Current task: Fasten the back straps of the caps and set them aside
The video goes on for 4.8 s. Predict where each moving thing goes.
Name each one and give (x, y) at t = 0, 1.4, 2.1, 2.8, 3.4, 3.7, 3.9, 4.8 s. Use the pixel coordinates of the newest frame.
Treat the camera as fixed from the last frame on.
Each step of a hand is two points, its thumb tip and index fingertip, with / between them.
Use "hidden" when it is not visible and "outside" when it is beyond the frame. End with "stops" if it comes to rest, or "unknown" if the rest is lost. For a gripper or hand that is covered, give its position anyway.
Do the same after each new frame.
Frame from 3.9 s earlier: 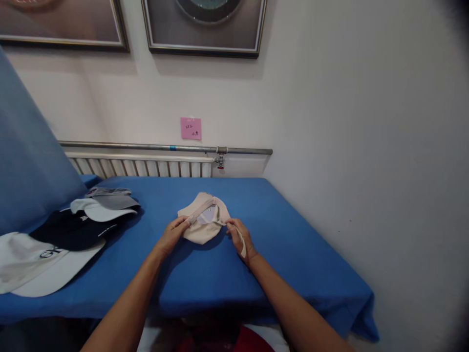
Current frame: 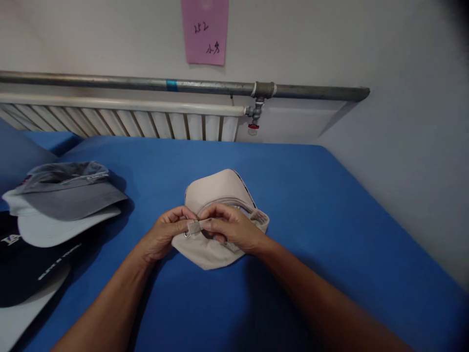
left hand: (197, 222)/(193, 222) (192, 231)/(190, 230) (194, 226)/(192, 225) (205, 240)/(204, 230) (198, 235)/(197, 240) (201, 237)/(192, 243) (200, 237)/(194, 244) (197, 246)/(198, 248)
right hand: (204, 224)/(204, 223) (203, 234)/(198, 230) (196, 245)/(188, 236) (201, 232)/(206, 222) (207, 236)/(193, 233) (196, 237)/(199, 230) (194, 241)/(203, 240) (195, 242)/(209, 246)

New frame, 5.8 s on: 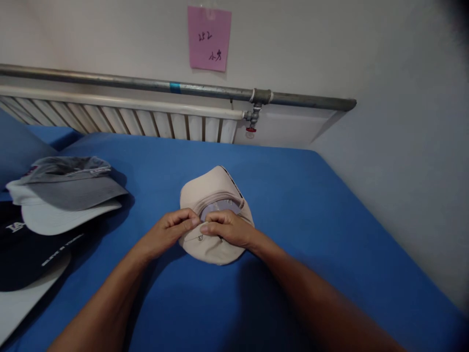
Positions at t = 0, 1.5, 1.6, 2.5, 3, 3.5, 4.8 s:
left hand: (200, 219)/(196, 229) (205, 229)/(201, 230) (207, 230)/(202, 233) (206, 224)/(205, 233) (196, 230)/(202, 222) (194, 225)/(194, 219) (191, 233)/(199, 207)
right hand: (199, 229)/(215, 232) (202, 221)/(214, 230) (202, 222)/(214, 230) (203, 223)/(208, 222) (210, 220)/(211, 217) (198, 231)/(192, 224) (189, 239)/(186, 236)

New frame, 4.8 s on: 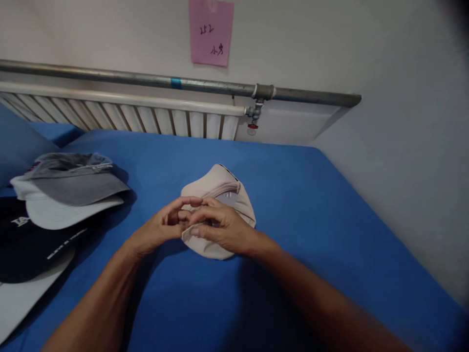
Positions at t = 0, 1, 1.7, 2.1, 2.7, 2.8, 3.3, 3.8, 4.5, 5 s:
beige baseball cap: (218, 208) (214, 209) (211, 210) (211, 208) (207, 212) (209, 212) (210, 208) stops
left hand: (192, 228)/(200, 203) (195, 215)/(201, 217) (191, 229)/(197, 219) (192, 221)/(187, 211) (195, 233)/(197, 240) (194, 234)/(199, 234) (193, 223)/(192, 206) (194, 221)/(193, 205) (197, 223)/(199, 204) (199, 225)/(201, 206)
right hand: (190, 234)/(188, 232) (203, 219)/(207, 221) (201, 227)/(206, 230) (202, 225)/(211, 226) (197, 234)/(204, 236) (197, 231)/(205, 235) (202, 221)/(208, 226) (204, 213)/(207, 221) (211, 226)/(215, 233) (208, 224)/(214, 232)

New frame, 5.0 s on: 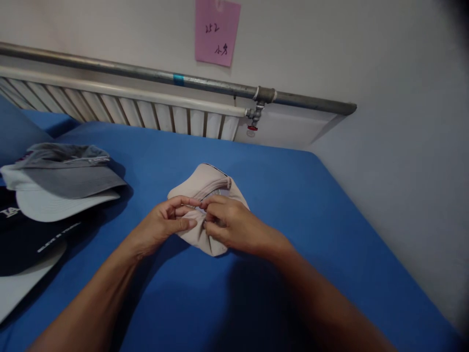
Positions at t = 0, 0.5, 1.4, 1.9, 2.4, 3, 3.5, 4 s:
beige baseball cap: (206, 206) (204, 206) (203, 209) (204, 207) (204, 209) (204, 208) (203, 219) (206, 220)
left hand: (198, 222)/(200, 204) (195, 217)/(196, 200) (195, 229)/(199, 210) (197, 227)/(195, 213) (197, 224)/(197, 220) (199, 223)/(204, 222) (194, 251)/(182, 256) (187, 248)/(184, 254)
right hand: (207, 221)/(213, 229) (205, 223)/(204, 222) (206, 221)/(203, 213) (206, 219)/(207, 217) (211, 216)/(209, 216) (210, 213)/(210, 213) (210, 207)/(213, 214) (234, 182)/(234, 187)

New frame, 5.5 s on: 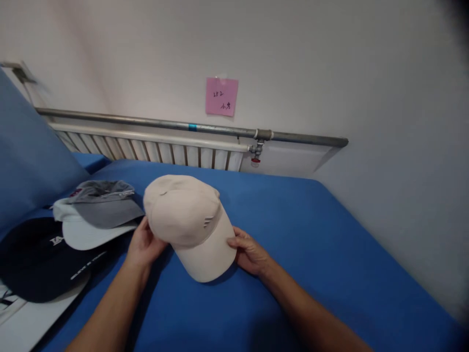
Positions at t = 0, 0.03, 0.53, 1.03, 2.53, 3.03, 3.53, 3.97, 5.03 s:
beige baseball cap: (191, 224) (193, 224) (203, 255) (217, 263) (199, 279) (203, 280) (225, 270) (230, 262) (216, 247)
left hand: (171, 212)/(177, 212) (171, 212)/(177, 212) (188, 231)/(191, 219) (193, 236)/(198, 229) unknown
right hand: (227, 242)/(221, 230) (227, 242)/(221, 230) (240, 248)/(232, 235) (255, 224)/(236, 226) (221, 242)/(218, 241) (231, 231)/(228, 227) (251, 223)/(252, 219) (259, 219)/(261, 214) (252, 218)/(250, 211)

